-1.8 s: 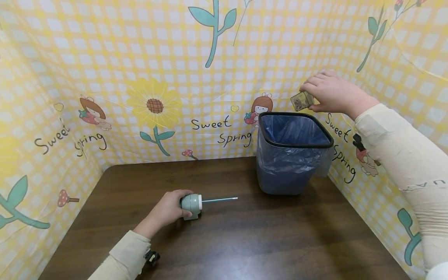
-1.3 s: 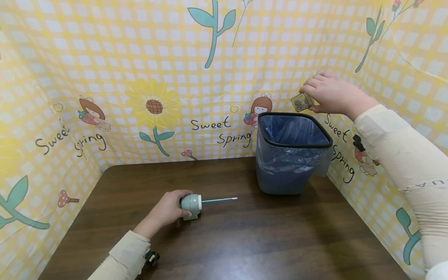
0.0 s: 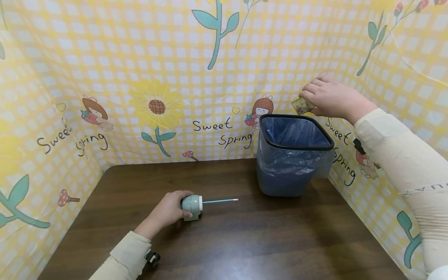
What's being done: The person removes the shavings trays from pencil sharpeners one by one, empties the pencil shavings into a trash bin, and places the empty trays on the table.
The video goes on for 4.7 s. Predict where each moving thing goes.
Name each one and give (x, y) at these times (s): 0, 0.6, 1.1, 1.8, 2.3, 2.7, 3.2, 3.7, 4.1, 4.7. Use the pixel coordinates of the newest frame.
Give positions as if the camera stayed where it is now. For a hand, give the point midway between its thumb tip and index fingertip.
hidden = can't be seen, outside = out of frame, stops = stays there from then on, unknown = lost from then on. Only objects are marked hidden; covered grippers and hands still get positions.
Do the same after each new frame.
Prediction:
right hand: (298, 105) (299, 104) (299, 103) (298, 103) (297, 96) stops

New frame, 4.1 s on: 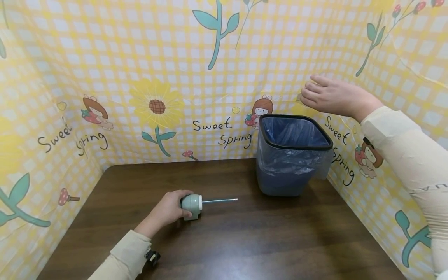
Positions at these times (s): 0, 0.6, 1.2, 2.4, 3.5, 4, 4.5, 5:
clear gray plastic shavings tray: (304, 101) (304, 102) (304, 106) (302, 106) (298, 108) (294, 110) (288, 114) (282, 118)
right hand: (300, 96) (299, 96) (300, 104) (300, 106) (294, 109) (292, 112) (286, 115) (279, 120)

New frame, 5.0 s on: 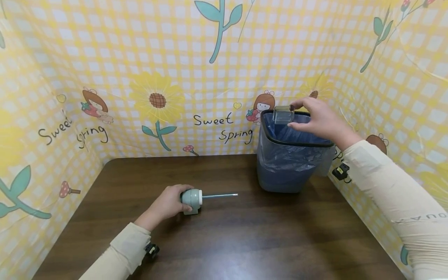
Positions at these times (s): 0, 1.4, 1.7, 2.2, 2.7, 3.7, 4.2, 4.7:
clear gray plastic shavings tray: (283, 115) (266, 132) (264, 134) (260, 141) (258, 147) (251, 158) (247, 164) (243, 173)
right hand: (281, 117) (265, 133) (263, 135) (258, 142) (255, 148) (249, 158) (245, 165) (241, 173)

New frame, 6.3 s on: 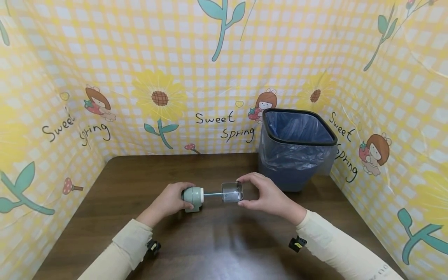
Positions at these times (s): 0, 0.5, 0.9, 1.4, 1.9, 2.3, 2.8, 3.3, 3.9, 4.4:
clear gray plastic shavings tray: (232, 192) (228, 197) (227, 202) (225, 207) (224, 211) (223, 213) (221, 218) (220, 220) (219, 223) (221, 226)
right hand: (231, 192) (227, 196) (225, 200) (223, 204) (222, 208) (221, 211) (219, 215) (217, 218) (217, 220) (219, 223)

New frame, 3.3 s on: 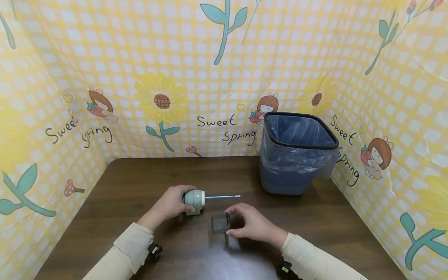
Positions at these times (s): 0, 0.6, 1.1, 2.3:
clear gray plastic shavings tray: (221, 223) (220, 227) (222, 229) (219, 233)

